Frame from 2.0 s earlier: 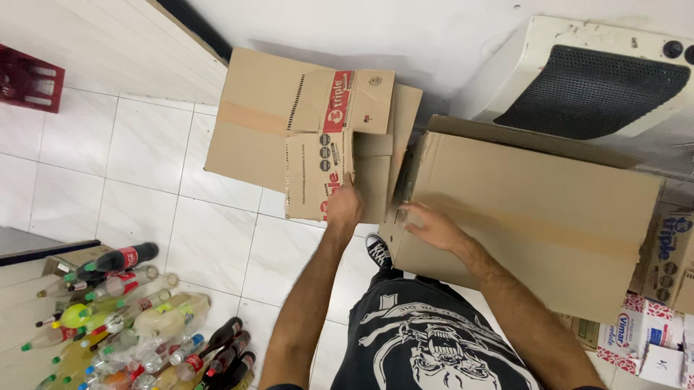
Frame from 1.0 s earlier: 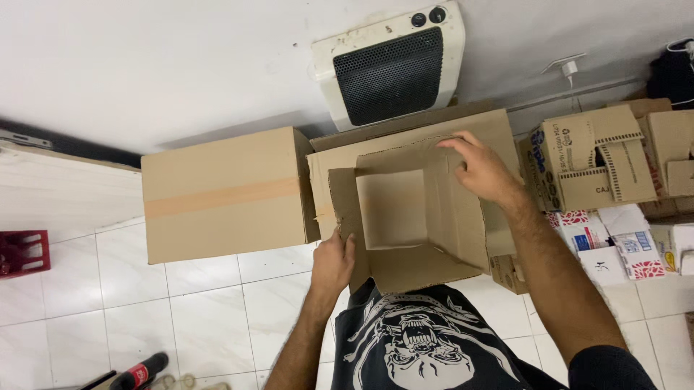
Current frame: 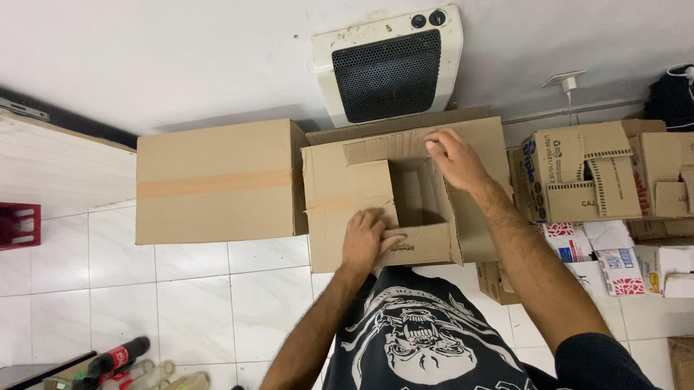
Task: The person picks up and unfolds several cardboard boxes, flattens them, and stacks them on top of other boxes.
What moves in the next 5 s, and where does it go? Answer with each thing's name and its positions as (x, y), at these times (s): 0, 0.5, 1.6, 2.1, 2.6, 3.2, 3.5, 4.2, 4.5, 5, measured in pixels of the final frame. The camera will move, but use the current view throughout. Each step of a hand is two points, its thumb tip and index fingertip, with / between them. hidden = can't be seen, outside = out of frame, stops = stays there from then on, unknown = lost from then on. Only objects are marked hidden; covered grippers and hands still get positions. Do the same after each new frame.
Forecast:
left hand: (404, 239)/(386, 227) (402, 212)/(358, 182) (385, 209)/(353, 184) (373, 207)/(356, 188) (346, 220)/(339, 198) (384, 222)/(351, 194) (386, 227)/(358, 200) (413, 265)/(395, 222) (401, 231)/(384, 229) (404, 205)/(371, 183)
right hand: (429, 141)/(425, 136) (419, 155)/(432, 152) (417, 182)/(419, 170) (418, 189)/(414, 171) (425, 193)/(408, 178) (421, 191)/(429, 156) (433, 181)/(442, 174) (425, 221)/(437, 186) (444, 217)/(456, 196) (437, 164)/(428, 140)

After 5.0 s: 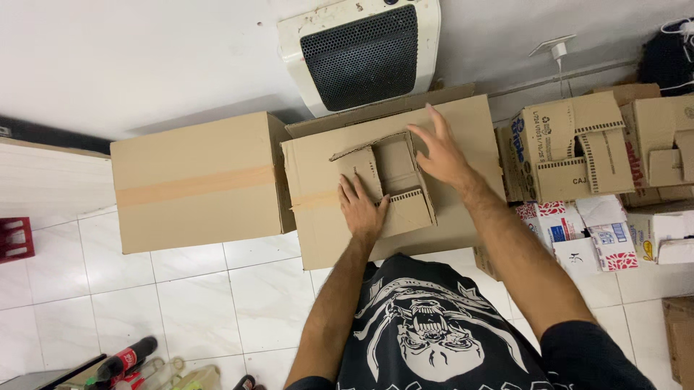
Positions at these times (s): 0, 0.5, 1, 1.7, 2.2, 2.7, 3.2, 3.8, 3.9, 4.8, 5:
brown cardboard box with red Triple logo: (388, 186) (383, 182) (385, 197) (381, 201) (388, 205) (443, 243) (551, 290) (633, 264) (628, 256) (593, 243) (578, 240)
left hand: (390, 196)/(355, 176) (382, 198)/(350, 172) (375, 197)/(348, 176) (379, 196)/(356, 186) (377, 234)/(357, 222) (412, 281)/(400, 250) (514, 303)/(496, 273) (625, 294)/(553, 254) (619, 279)/(556, 243) (582, 252)/(538, 231) (556, 253)/(515, 230)
right hand: (420, 153)/(409, 128) (410, 153)/(396, 128) (391, 167)/(384, 152) (394, 198)/(391, 174) (416, 233)/(431, 213) (479, 296)/(495, 267) (575, 360)/(588, 340) (618, 320)/(634, 317) (612, 308)/(617, 303) (643, 297)/(630, 292) (666, 297)/(652, 288)

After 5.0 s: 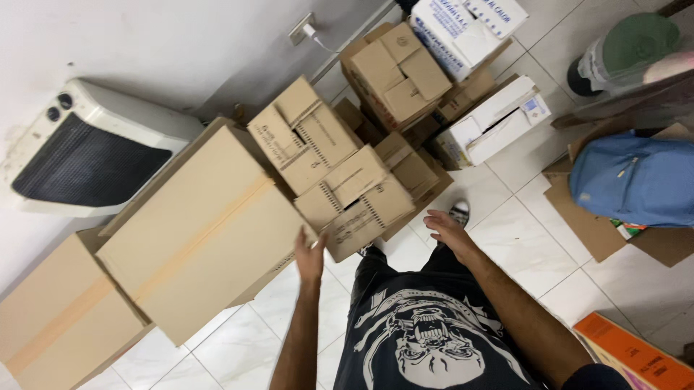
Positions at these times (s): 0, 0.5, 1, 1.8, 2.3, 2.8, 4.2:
white and blue Guaymallen box: (466, 30) (466, 30) (456, 21) (516, 4) (508, 118) (511, 149) outside
left hand: (328, 232)/(301, 226) (479, 195)/(472, 182) (493, 188)/(481, 181) (594, 50)/(597, 30) (545, 124)/(527, 127) (558, 247)/(504, 204) outside
right hand: (424, 220)/(429, 211) (508, 155)/(507, 145) (487, 38)/(501, 5) (577, 0)/outside (623, 52)/(609, 50) (620, 182)/(619, 189) outside

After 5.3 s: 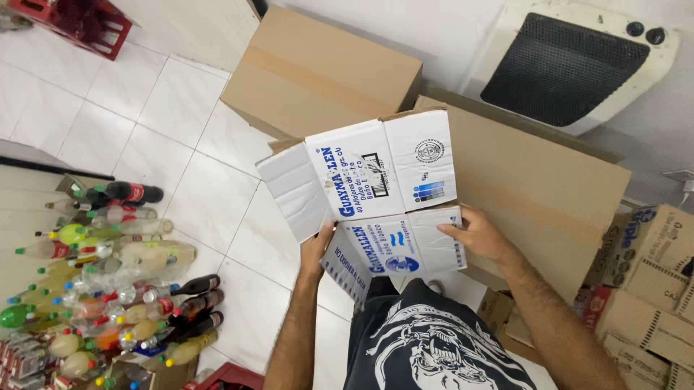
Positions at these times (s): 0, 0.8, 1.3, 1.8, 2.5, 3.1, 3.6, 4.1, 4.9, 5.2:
brown cardboard box with red Triple logo: (648, 341) (648, 341) (648, 341) (648, 341) (648, 341) (672, 360) (664, 359) outside outside (653, 372)
white and blue Guaymallen box: (374, 200) (321, 96) (320, 104) (322, 92) stops
left hand: (334, 211)/(336, 215) (304, 138)/(307, 137) (306, 138)/(303, 144) (394, 181)/(395, 180) (562, 329)/(547, 311) (656, 347)/(595, 309) (645, 346)/(595, 316) (657, 372)/(612, 326) (582, 342)/(570, 336) outside/(617, 334)
right hand: (438, 230)/(436, 219) (368, 85)/(377, 64) (355, 138)/(353, 127) (411, 175)/(417, 163) (600, 371)/(609, 357) outside outside outside outside outside

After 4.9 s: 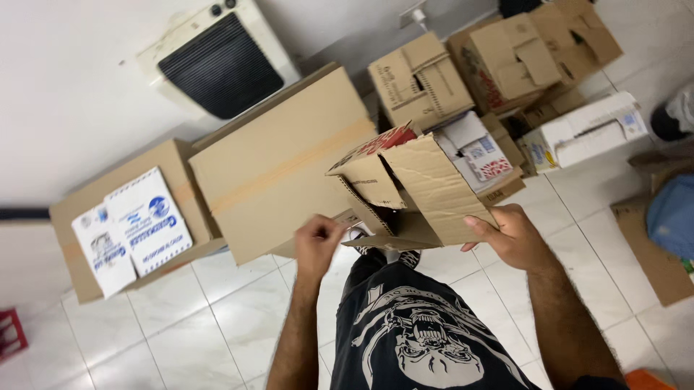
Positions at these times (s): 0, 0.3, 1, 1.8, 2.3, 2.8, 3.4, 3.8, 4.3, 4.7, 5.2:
brown cardboard box with red Triple logo: (403, 186) (355, 212) (240, 242) (230, 216) (232, 237) (209, 243) (130, 254) (140, 240) (135, 235) stops
left hand: (350, 225)/(339, 230) (357, 255)/(334, 209) (201, 268)/(227, 257) (212, 285)/(223, 272) (241, 269)/(235, 259) (191, 303)/(199, 289) (130, 284)/(136, 281) (146, 268)/(153, 271) (187, 248)/(191, 242) (304, 248)/(306, 238) (427, 227)/(419, 215)
right hand: (461, 220)/(456, 232) (398, 233)/(401, 252) (264, 269)/(264, 234) (273, 188)/(272, 184) (308, 207)/(305, 215) (241, 208)/(240, 208) (180, 226)/(194, 209) (217, 256)/(223, 247) (216, 254)/(220, 240) (316, 255)/(319, 238) (438, 231)/(441, 217)

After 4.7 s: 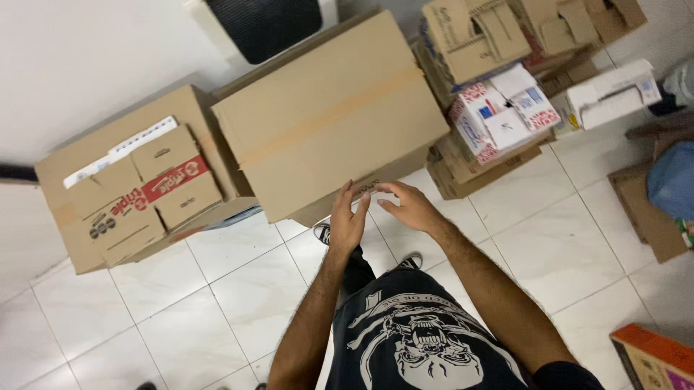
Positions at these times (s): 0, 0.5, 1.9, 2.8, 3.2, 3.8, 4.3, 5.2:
white Vimar box with red pattern: (504, 113) (504, 113) (503, 123) (515, 126) (519, 142) (377, 237) (295, 257) (242, 219)
left hand: (368, 194)/(362, 186) (492, 173)/(476, 164) (511, 151)/(504, 147) (512, 180)/(506, 177) (546, 168)/(532, 153) (347, 223)/(352, 222) (289, 294)/(274, 271) (224, 250)/(240, 268)
right hand: (380, 201)/(378, 186) (503, 177)/(501, 165) (542, 129)/(557, 111) (627, 148)/(619, 147) (588, 186)/(577, 194) (443, 308)/(429, 296) (330, 228)/(295, 189) (271, 160)/(254, 160)

